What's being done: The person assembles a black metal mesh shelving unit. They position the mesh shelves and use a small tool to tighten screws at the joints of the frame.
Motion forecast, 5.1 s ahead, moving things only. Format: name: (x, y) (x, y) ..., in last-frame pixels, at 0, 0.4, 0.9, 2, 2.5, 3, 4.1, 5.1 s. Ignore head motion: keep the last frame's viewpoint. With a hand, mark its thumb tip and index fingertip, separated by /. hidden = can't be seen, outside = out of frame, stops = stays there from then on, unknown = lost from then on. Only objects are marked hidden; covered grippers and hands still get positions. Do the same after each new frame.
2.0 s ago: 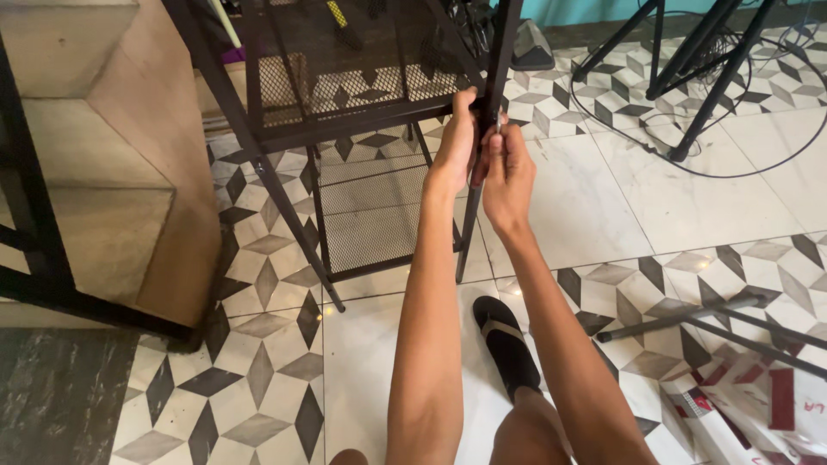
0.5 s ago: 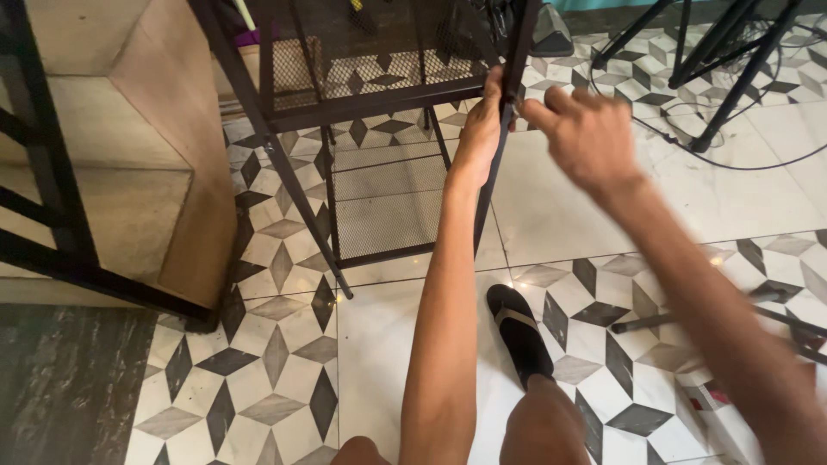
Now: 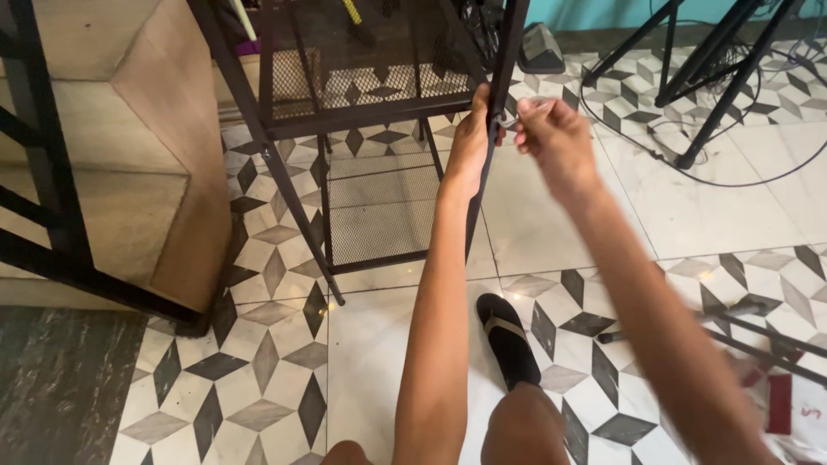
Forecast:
small silver hex key: (508, 120) (507, 124) (506, 128) hidden (499, 131) (512, 128) (497, 134) (500, 124)
left hand: (481, 89)/(503, 122) (479, 98)/(498, 96) (480, 97)/(500, 101) stops
right hand: (522, 99)/(524, 110) (487, 133)/(482, 126) (489, 150)/(506, 140) (470, 131)/(468, 120) (486, 145)/(488, 148) (535, 127)/(528, 122) (499, 147)/(499, 149) (471, 151)/(471, 141)

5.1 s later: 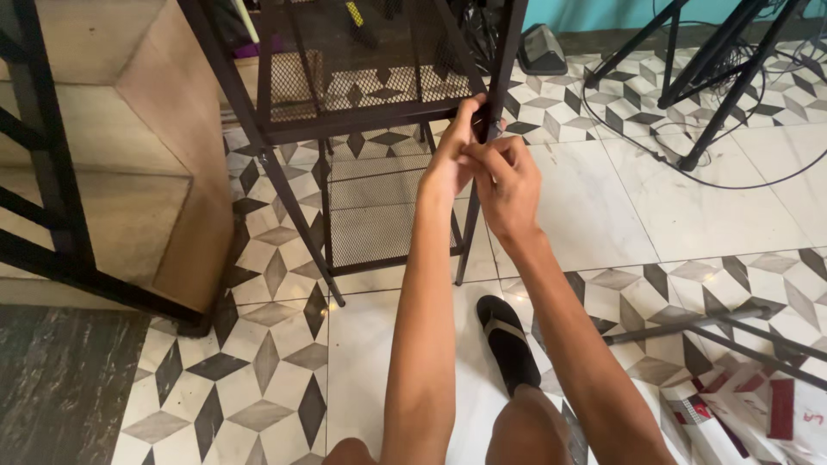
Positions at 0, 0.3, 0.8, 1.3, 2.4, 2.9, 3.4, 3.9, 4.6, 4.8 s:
small silver hex key: (498, 132) (493, 139) (538, 140) (514, 127) (503, 120) (475, 132) (487, 120) (482, 125) (525, 155) (529, 160)
left hand: (474, 99)/(495, 109) (469, 101)/(488, 102) (477, 97)/(497, 114) (475, 101)/(490, 112) (477, 100)/(493, 115) (471, 101)/(493, 115) (467, 106)/(491, 124) (470, 107)/(494, 121) (462, 107)/(486, 124) (466, 116)/(470, 116)
right hand: (468, 158)/(468, 148) (464, 163)/(471, 152) (525, 140)/(537, 125) (505, 138)/(504, 145) (495, 115)/(501, 125) (486, 127)/(495, 115) (486, 120)/(500, 125) (482, 127)/(505, 125) (514, 151)/(500, 164) (518, 154)/(498, 170)

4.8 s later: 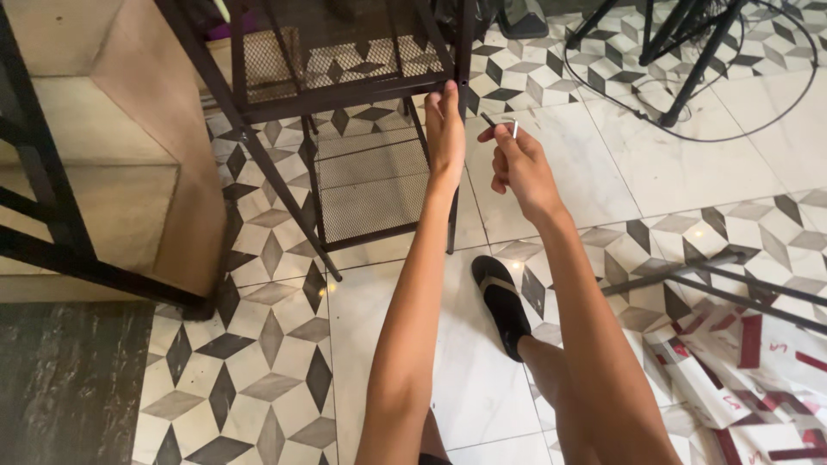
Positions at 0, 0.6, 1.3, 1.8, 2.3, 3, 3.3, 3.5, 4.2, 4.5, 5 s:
black metal mesh shelving unit: (351, 101) (372, 120) (372, 120) (372, 120) (414, 98) (446, 105) stops
small silver hex key: (514, 129) (650, 157) outside hidden hidden (425, 142) (408, 128) (399, 127) (392, 143) (390, 150) (385, 149)
small black screw: (487, 120) (629, 151) hidden hidden hidden hidden hidden hidden hidden hidden hidden
left hand: (448, 89)/(453, 88) (612, 147)/(608, 141) (787, 141)/(789, 138) (329, 115)/(293, 114) (284, 77)/(320, 66) (357, 105)/(375, 108) (366, 103)/(379, 115) (367, 101)/(380, 114) stops
right hand: (503, 124)/(484, 141) (632, 156)/(614, 164) outside outside (699, 190)/(681, 186) (411, 140)/(412, 162) (385, 135)/(391, 135) (381, 140)/(394, 138) (401, 154)/(387, 171) (396, 156)/(388, 180) (393, 157)/(383, 177)

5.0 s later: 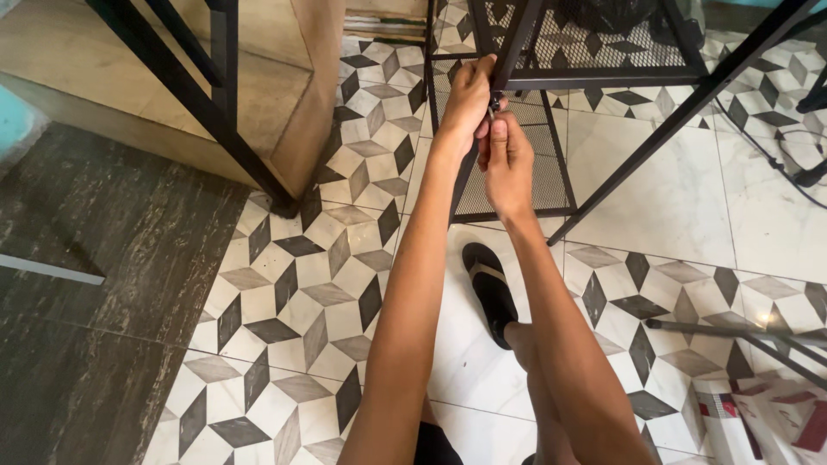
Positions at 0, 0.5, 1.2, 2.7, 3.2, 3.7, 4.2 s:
small silver hex key: (492, 111) (495, 111) (498, 112) (492, 121) (500, 120) (476, 106) (487, 105)
right hand: (498, 122)/(481, 139) (501, 120)/(488, 140) (499, 121)/(507, 141) (479, 125)/(491, 119) (522, 113)/(517, 135) (476, 111)/(478, 112) (493, 115)/(490, 117)

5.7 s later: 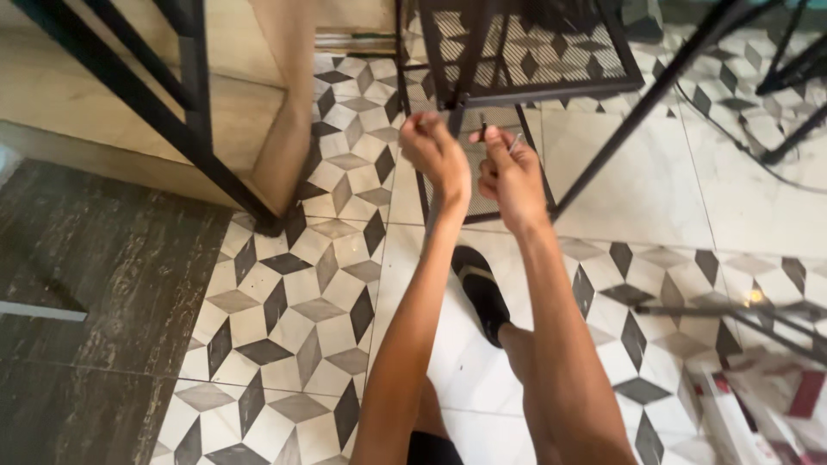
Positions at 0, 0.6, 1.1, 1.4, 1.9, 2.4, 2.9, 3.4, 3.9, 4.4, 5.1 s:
black metal mesh shelving unit: (530, 97) (530, 97) (530, 97) (530, 97) (530, 97) outside outside outside outside stops
small silver hex key: (514, 143) (648, 147) (725, 109) (779, 82) outside hidden hidden hidden hidden outside outside
small black screw: (483, 124) (610, 142) outside outside hidden hidden hidden hidden hidden hidden hidden
left hand: (432, 114)/(431, 117) (596, 131)/(605, 136) (823, 95)/(819, 105) outside outside outside outside outside outside outside outside
right hand: (497, 130)/(479, 145) (635, 139)/(613, 167) outside outside (824, 26)/(811, 40) outside outside outside outside outside outside

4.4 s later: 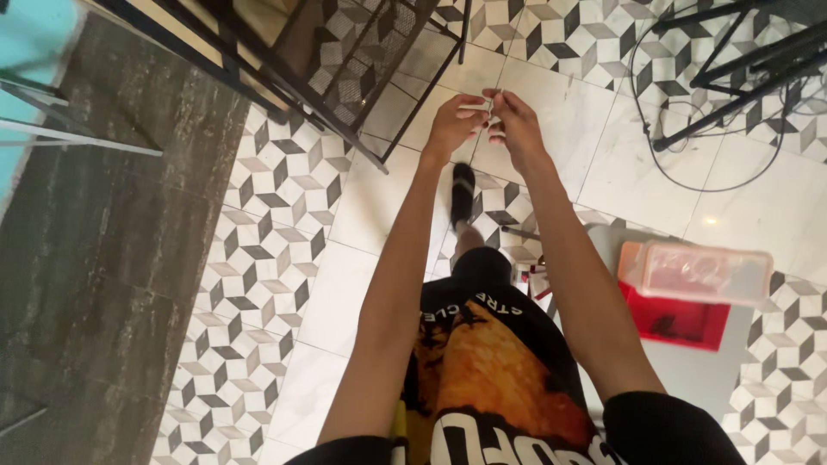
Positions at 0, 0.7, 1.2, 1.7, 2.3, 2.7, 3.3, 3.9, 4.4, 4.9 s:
black metal mesh shelving unit: (355, 58) (355, 58) (355, 58) (355, 58) (421, 119) (417, 121) (415, 121) (410, 119) (406, 115) (402, 115)
small silver hex key: (476, 106) (538, 30) (575, 27) (551, 3) (511, 14) (510, 17) (509, 21) (508, 37) (507, 35) (499, 28)
left hand: (484, 115)/(482, 105) (531, 31)/(526, 31) (549, 40)/(544, 43) (496, 55)/(486, 64) (475, 38)/(490, 33) (475, 42)/(494, 39) (483, 38)/(496, 30) (478, 33)/(489, 32) (477, 33)/(488, 27) (472, 31)/(481, 27)
right hand: (498, 96)/(485, 96) (550, 16)/(541, 25) (578, 2)/(571, 18) (549, 4)/(547, 12) (509, 18)/(506, 20) (513, 24)/(507, 24) (508, 25)/(509, 27) (512, 10)/(507, 28) (516, 35)/(513, 34) (502, 35)/(500, 41)

